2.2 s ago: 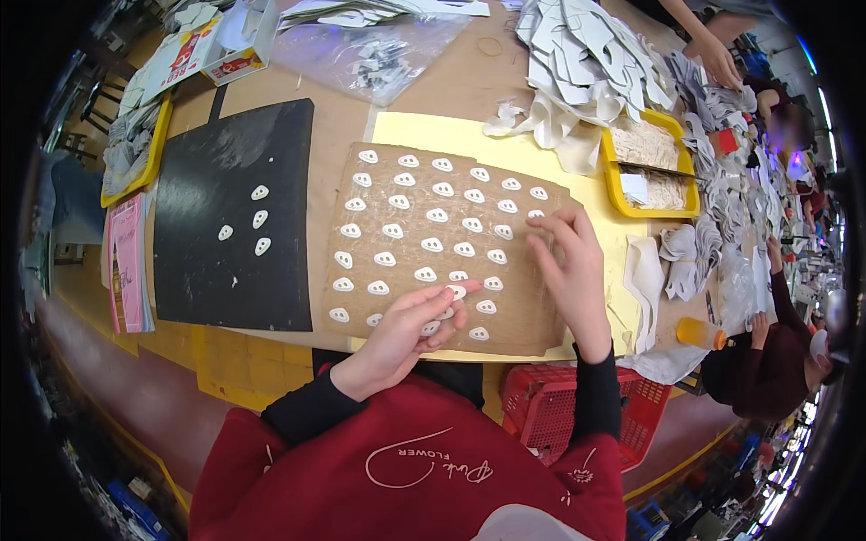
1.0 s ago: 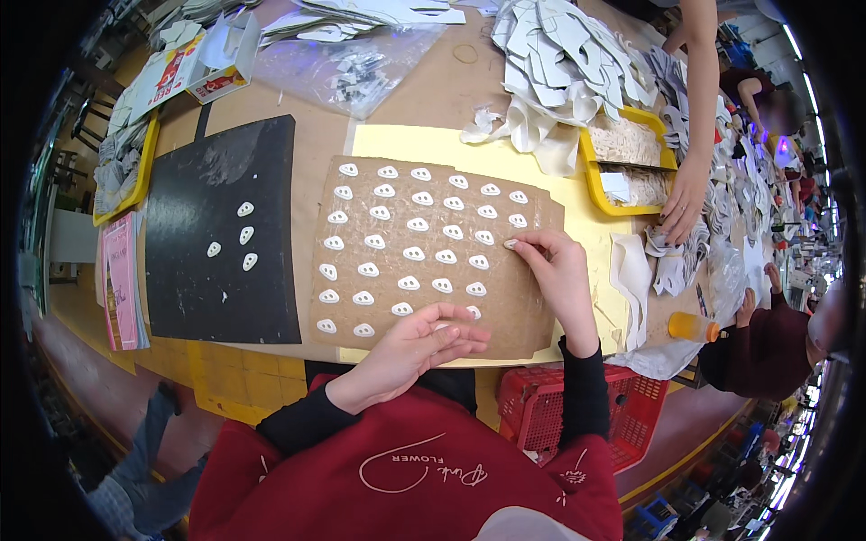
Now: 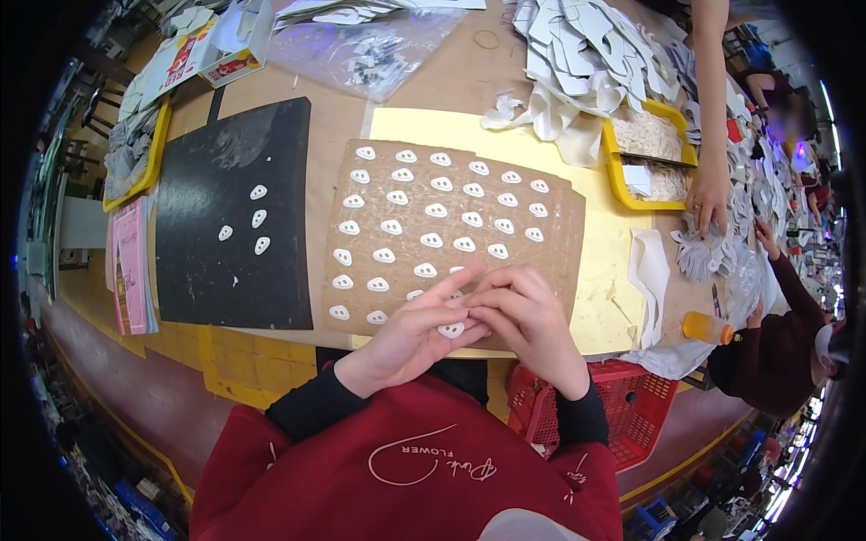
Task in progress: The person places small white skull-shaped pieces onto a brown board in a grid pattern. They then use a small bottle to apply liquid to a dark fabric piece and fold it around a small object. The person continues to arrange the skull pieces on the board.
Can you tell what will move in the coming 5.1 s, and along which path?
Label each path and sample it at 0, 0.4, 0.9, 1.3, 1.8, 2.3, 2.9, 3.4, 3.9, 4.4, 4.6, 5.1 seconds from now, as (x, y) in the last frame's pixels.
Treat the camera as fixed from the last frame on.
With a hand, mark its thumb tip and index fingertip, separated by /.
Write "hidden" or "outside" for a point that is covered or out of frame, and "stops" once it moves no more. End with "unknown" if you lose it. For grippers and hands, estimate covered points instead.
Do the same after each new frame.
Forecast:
white skull-shaped piece: (452, 329) (481, 295) (531, 257) stops
white skull-shaped piece: hidden hidden (471, 341) (474, 323) (475, 308) (486, 308) (521, 285) stops
left hand: (464, 299)/(475, 265) (467, 299)/(472, 307) (481, 335)/(498, 303) (476, 324)/(488, 294) (461, 308)/(476, 305) (467, 307)/(480, 319) (478, 320)/(494, 327) (463, 325)/(477, 329) (458, 345)/(472, 342) (456, 344)/(472, 343) (454, 336)/(470, 338) (478, 299)/(510, 306)
right hand: (480, 315)/(476, 302) (492, 301)/(497, 293) (543, 261)/(541, 256) (534, 263)/(531, 256) (533, 257)/(535, 252) (493, 321)/(487, 294) (533, 289)/(536, 284) (544, 277)/(556, 272) (648, 188)/(658, 181) (653, 181)/(656, 179) (667, 175)/(668, 175) (483, 349)/(480, 325)

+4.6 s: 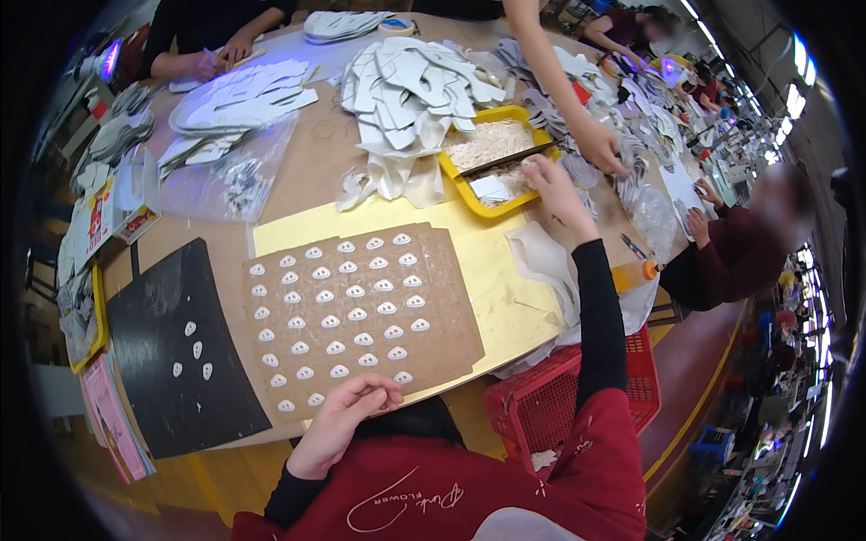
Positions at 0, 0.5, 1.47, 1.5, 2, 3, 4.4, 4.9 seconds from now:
left hand: (379, 392)/(395, 389) (388, 355)/(421, 349) (364, 379)/(387, 374) (359, 380)/(382, 375) (391, 387)/(405, 384) (391, 388)/(408, 375) (393, 345)/(418, 348) (382, 362)/(407, 359)
right hand: (524, 170)/(526, 169) (408, 394)/(395, 375) (449, 356)/(448, 350) (446, 359)/(446, 353) (440, 345)/(442, 340) (451, 384)/(446, 377) (453, 298)/(446, 293) (458, 229)/(453, 220)

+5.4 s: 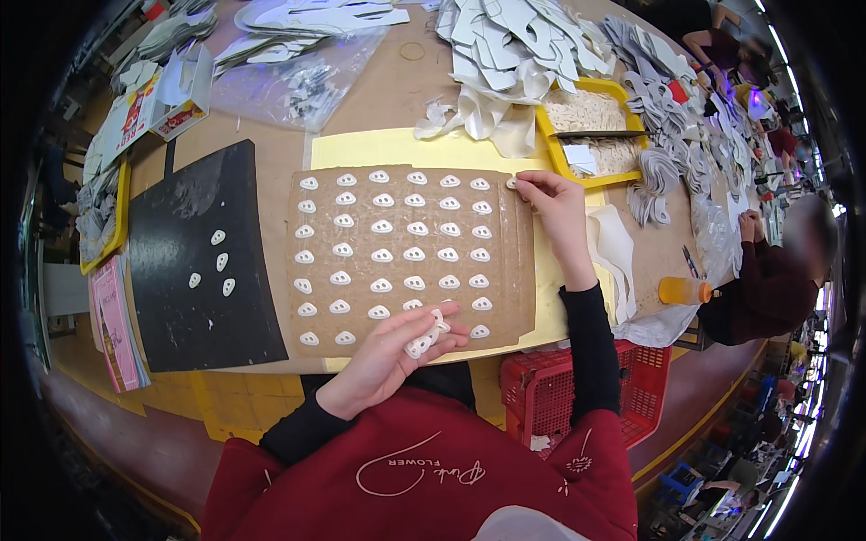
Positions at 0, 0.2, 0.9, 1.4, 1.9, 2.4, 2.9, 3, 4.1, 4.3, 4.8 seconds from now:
white skull-shaped piece: hidden hidden hidden (505, 223) (514, 216) (442, 324) (453, 344) (455, 348) (511, 208) stops
left hand: (431, 311)/(456, 310) (434, 314)/(458, 311) (455, 318)/(461, 345) (423, 297)/(440, 325) (433, 317)/(451, 317) (433, 320)/(438, 323) (446, 347)/(449, 355) (443, 342)/(450, 352) (412, 309)/(420, 314) (411, 295)/(423, 302) (435, 301)/(445, 305)
right hand: (520, 185)/(518, 178) (515, 187)/(515, 180) (455, 341)/(444, 319) (510, 232)/(510, 230) (518, 221)/(518, 221) (448, 318)/(436, 299) (458, 354)/(443, 339) (460, 356)/(444, 340) (452, 303)/(447, 285) (431, 329)/(428, 309) (461, 312)/(456, 289)

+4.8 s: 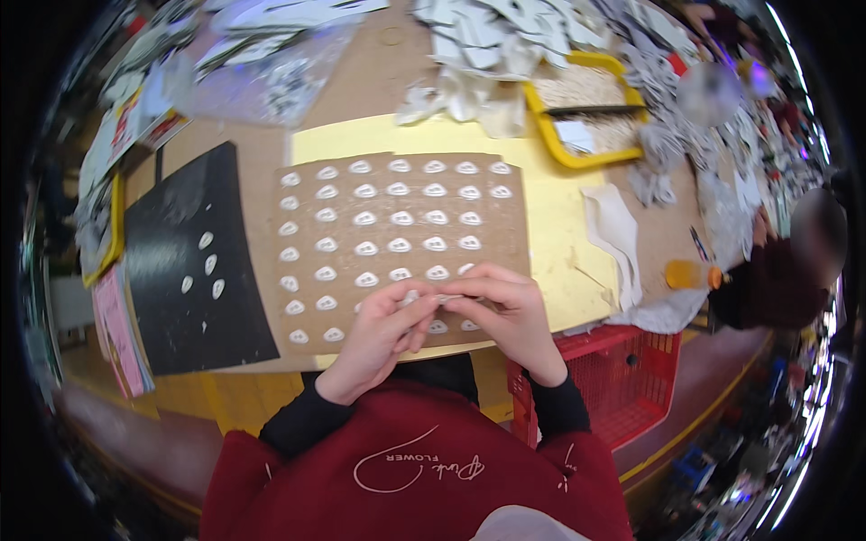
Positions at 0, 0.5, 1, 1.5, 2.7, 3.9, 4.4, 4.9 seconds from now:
white skull-shaped piece: (447, 298) (440, 287) (496, 237) (502, 219) stops
white skull-shaped piece: hidden hidden hidden (424, 305) (503, 249) (504, 242) stops
white skull-shaped piece: hidden hidden hidden hidden hidden (456, 303) (489, 307) (486, 304)
left hand: (423, 293)/(435, 297) (426, 289)/(430, 277) (403, 285)/(420, 263) (415, 301)/(434, 306) (426, 295)/(442, 279) (440, 306)/(449, 300) (472, 306)/(479, 294) (469, 317)/(473, 292)
right hand: (450, 304)/(443, 280) (454, 285)/(438, 275) (510, 243)/(501, 229) (511, 219)/(507, 210) (514, 253)/(518, 247) (466, 305)/(468, 296) (496, 308)/(492, 291) (502, 302)/(501, 298)

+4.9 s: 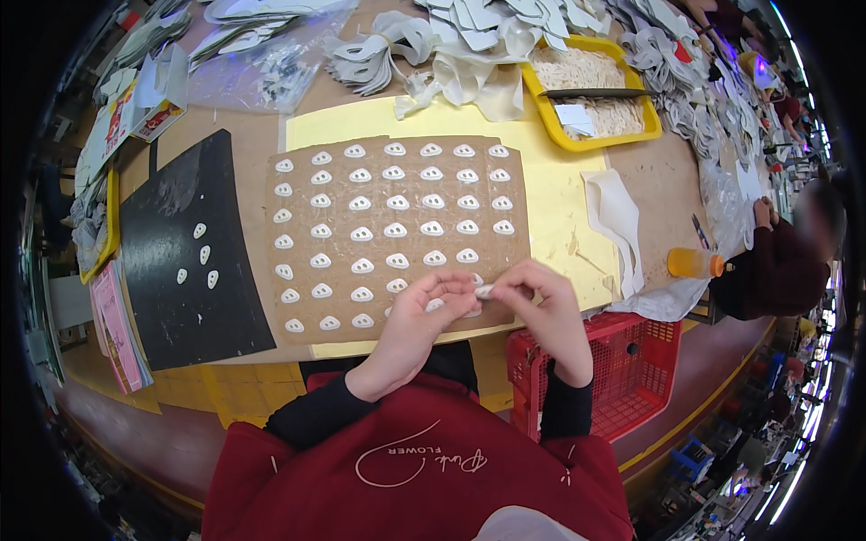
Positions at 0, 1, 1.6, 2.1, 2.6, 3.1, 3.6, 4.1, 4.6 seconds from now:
white skull-shaped piece: (484, 291) (502, 255) stops
white skull-shaped piece: hidden (453, 308) (515, 285) (505, 281) stops
white skull-shaped piece: hidden hidden (435, 328) (445, 337) (486, 316) (512, 313) (506, 308) (514, 310) (514, 310)
orange squeeze bottle of glue: (691, 264) (691, 264) (691, 264) (691, 264) (691, 264) (691, 264) (691, 264) (691, 264) (641, 268)
left hand: (466, 304)/(470, 279) (451, 315)/(452, 314) (452, 313)/(461, 285) (437, 331)/(443, 317) (474, 316)/(476, 305) (487, 352)/(499, 346) (493, 360)/(508, 325) (501, 344)/(509, 311) (503, 317)/(518, 268)
right hand: (501, 289)/(499, 285) (510, 259)/(520, 249) (522, 288)/(521, 285) (515, 279)/(523, 274) (498, 328)/(498, 314) (520, 323)/(522, 314) (522, 312)/(532, 300) (681, 272)/(710, 288) (608, 264)/(655, 245)

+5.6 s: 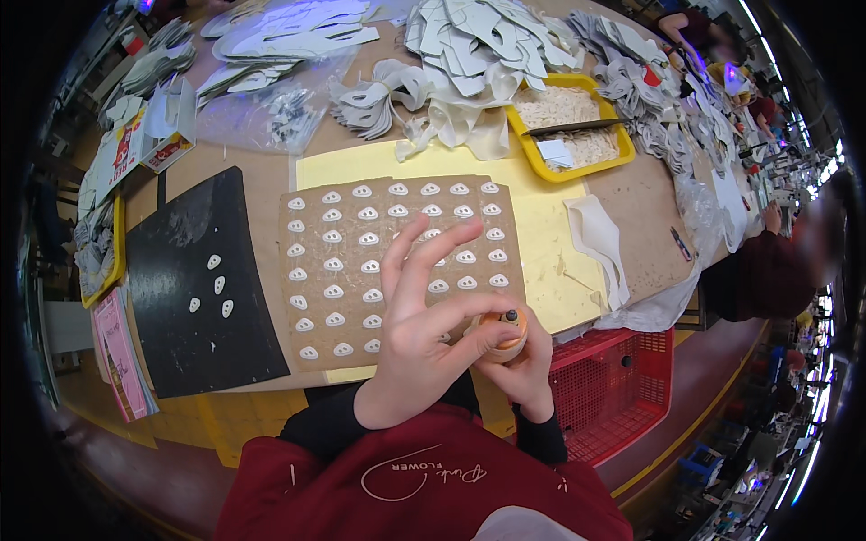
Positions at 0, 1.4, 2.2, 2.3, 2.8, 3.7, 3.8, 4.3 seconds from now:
orange squeeze bottle of glue: (501, 337) (485, 376) (474, 366) (466, 358) (581, 334) (534, 332) (524, 334) (523, 345)
left hand: (500, 329)/(499, 304) (465, 317)/(477, 307) (459, 315)/(449, 279) (464, 320)/(444, 250) (503, 346)/(497, 288) (467, 338)/(459, 306) (476, 332)/(466, 295) (520, 336)/(518, 297)
right hand: (469, 354)/(494, 296) (484, 410)/(453, 366) (464, 406)/(458, 342) (450, 401)/(472, 324) (611, 363)/(625, 292) (551, 361)/(574, 298) (533, 366)/(555, 305) (492, 382)/(520, 310)

